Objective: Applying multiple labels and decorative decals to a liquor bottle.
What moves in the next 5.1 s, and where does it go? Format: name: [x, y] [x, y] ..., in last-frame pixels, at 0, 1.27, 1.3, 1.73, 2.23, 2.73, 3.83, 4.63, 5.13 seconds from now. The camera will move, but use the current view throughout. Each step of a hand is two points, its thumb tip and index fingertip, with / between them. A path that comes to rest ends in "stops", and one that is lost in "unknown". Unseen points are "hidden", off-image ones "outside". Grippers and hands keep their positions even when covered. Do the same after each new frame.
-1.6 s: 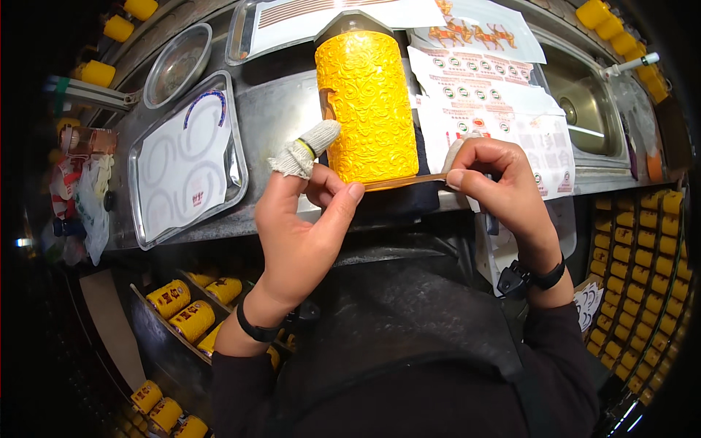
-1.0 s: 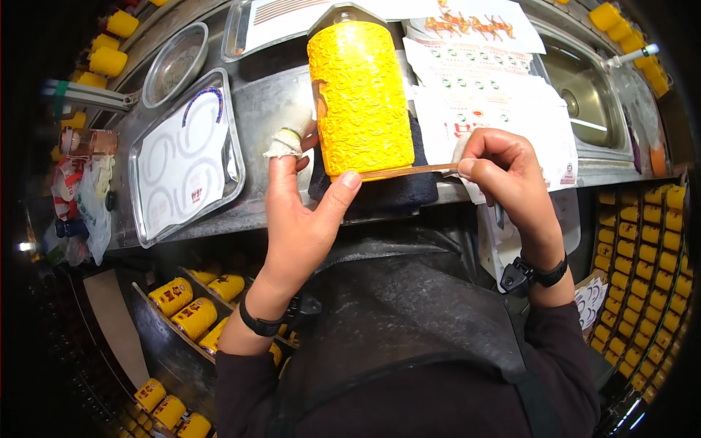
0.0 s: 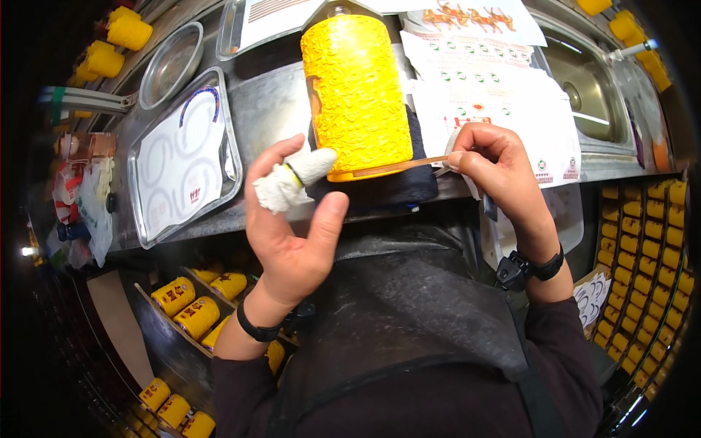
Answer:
thin gold-brown decal strip: [399, 166] [397, 167] [397, 167] [414, 165] [393, 168] [408, 166] [396, 169] [380, 173] [378, 178]
small blue squeegee: [490, 208] [481, 207] [481, 206] [474, 207] [473, 208] [473, 209] [465, 210] [459, 214] [467, 179]
left hand: [333, 193]/[299, 145] [344, 210]/[337, 180] [344, 209]/[337, 180] [378, 198]/[376, 174] [363, 180]/[335, 155] [379, 178]/[373, 166] [374, 179]/[367, 165] [364, 178]/[344, 160] [350, 183]/[330, 163]
right hand: [454, 158]/[459, 167] [447, 158]/[451, 167] [447, 159]/[451, 167] [442, 161]/[446, 169] [440, 162]/[444, 169] [432, 162]/[436, 167] [419, 165]/[428, 168] [412, 167]/[421, 167] [420, 175]/[426, 173]

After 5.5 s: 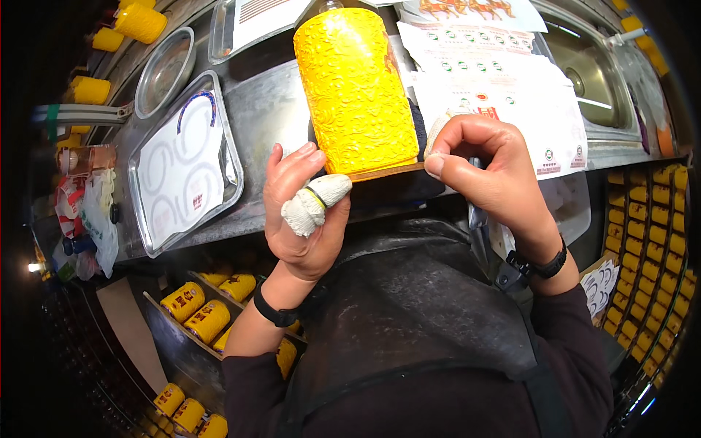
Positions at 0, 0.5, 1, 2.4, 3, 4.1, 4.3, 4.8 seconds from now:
thin gold-brown decal strip: [386, 172] [404, 165] [385, 169] hidden [394, 168] [369, 174] [364, 175] [400, 164]
small blue squeegee: [475, 208] [469, 206] [472, 210] [463, 211] [457, 215] [435, 172] [429, 174] [428, 174]
left hand: [344, 186]/[334, 169] [371, 184]/[372, 168] [357, 175]/[337, 155] [389, 183]/[386, 168] [365, 181]/[366, 163] [355, 183]/[337, 166] [356, 182]/[331, 163] [362, 181]/[338, 158]
right hand: [430, 163]/[438, 163] [425, 158]/[430, 161] [424, 164]/[430, 165] [418, 162]/[426, 163] [416, 163]/[422, 165] [387, 169]/[403, 130] stops

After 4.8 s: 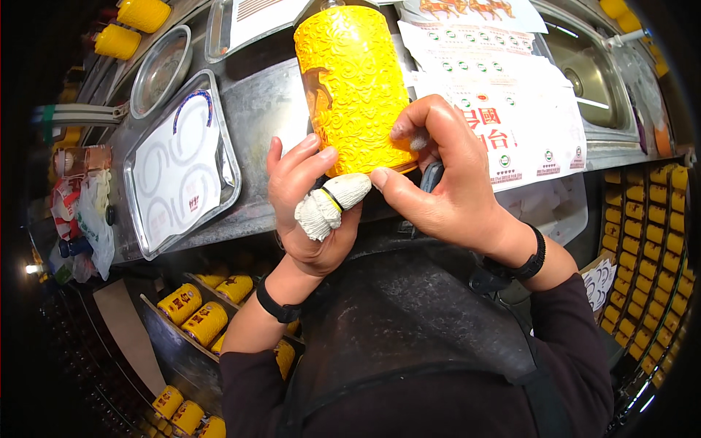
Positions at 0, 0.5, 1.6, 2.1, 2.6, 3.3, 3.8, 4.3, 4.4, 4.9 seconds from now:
thin gold-brown decal strip: [403, 168] [408, 167] [387, 170] [375, 174] [348, 175] [375, 179] [378, 184] stops
red Chinese character decal: [493, 124] [493, 124] [493, 124] [493, 124] [493, 124] [493, 124] [491, 127] [493, 128] [493, 126] [515, 108]
small blue squeegee: [432, 177] [432, 177] [474, 190] [468, 186] [504, 179] [540, 172] [515, 165] [515, 157] [516, 158] [542, 142]
left hand: [362, 184]/[339, 161] [362, 186]/[348, 164] [397, 165]/[380, 104] [364, 171]/[305, 113] [373, 166]/[345, 101] [354, 172]/[332, 103] [360, 173]/[332, 106] [365, 172]/[332, 105] [366, 173]/[332, 104] [360, 174]/[324, 107]
right hand: [385, 171]/[402, 129] [388, 169]/[402, 130] [447, 174]/[432, 164] [445, 172]/[433, 165] [391, 205]/[380, 199] [527, 119]/[523, 112] [499, 120]/[492, 106] [500, 113]/[502, 111] [500, 113]/[502, 112] [520, 92]/[516, 74]

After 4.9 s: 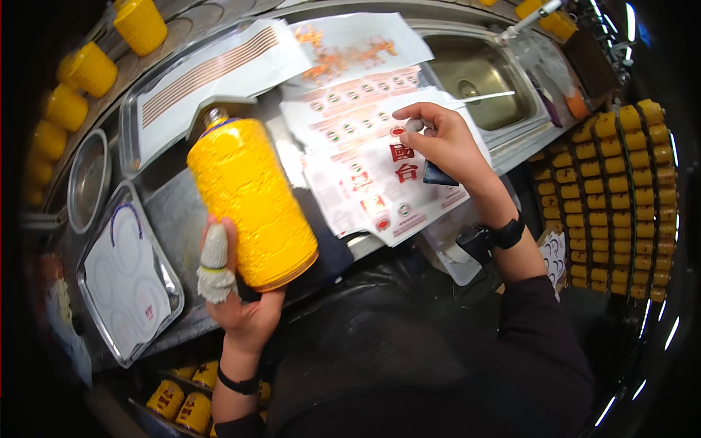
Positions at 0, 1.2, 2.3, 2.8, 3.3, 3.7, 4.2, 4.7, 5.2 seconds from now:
red Chinese character decal: [402, 157] [442, 87] [234, 189] [237, 189] [240, 190] [233, 191] stops
small blue squeegee: [438, 175] [486, 131] [300, 178] [303, 185] [306, 192] [309, 198] [308, 196] [305, 186] [305, 187]
left hand: [276, 265]/[227, 223] [296, 266]/[210, 205] [248, 207]/[211, 171] [242, 217]/[207, 178] [250, 224]/[213, 180] [250, 223]/[211, 176] [251, 224]/[215, 179] [257, 225]/[214, 178] [258, 227]/[214, 178]
right hand: [407, 136]/[401, 118] [462, 75]/[460, 75] [229, 146]/[236, 137] [279, 193]/[281, 139] [283, 204]/[283, 141] [272, 217]/[236, 156] [270, 212]/[237, 150] [231, 141]/[248, 120] [233, 140]/[249, 121]

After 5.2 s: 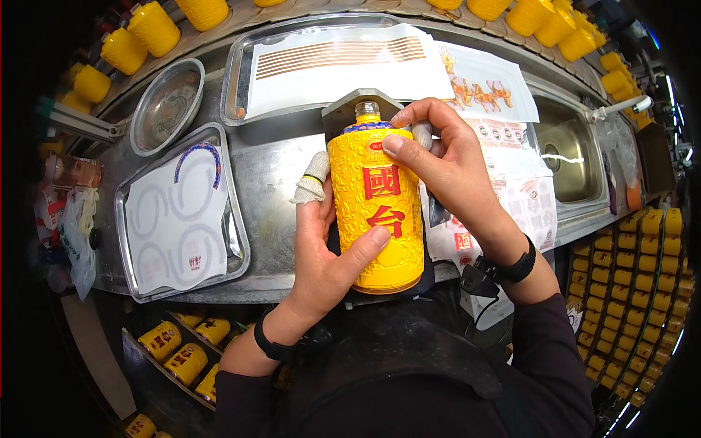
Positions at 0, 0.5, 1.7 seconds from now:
left hand: [386, 231]/[339, 164] [384, 231]/[337, 165] [366, 145]/[336, 122]

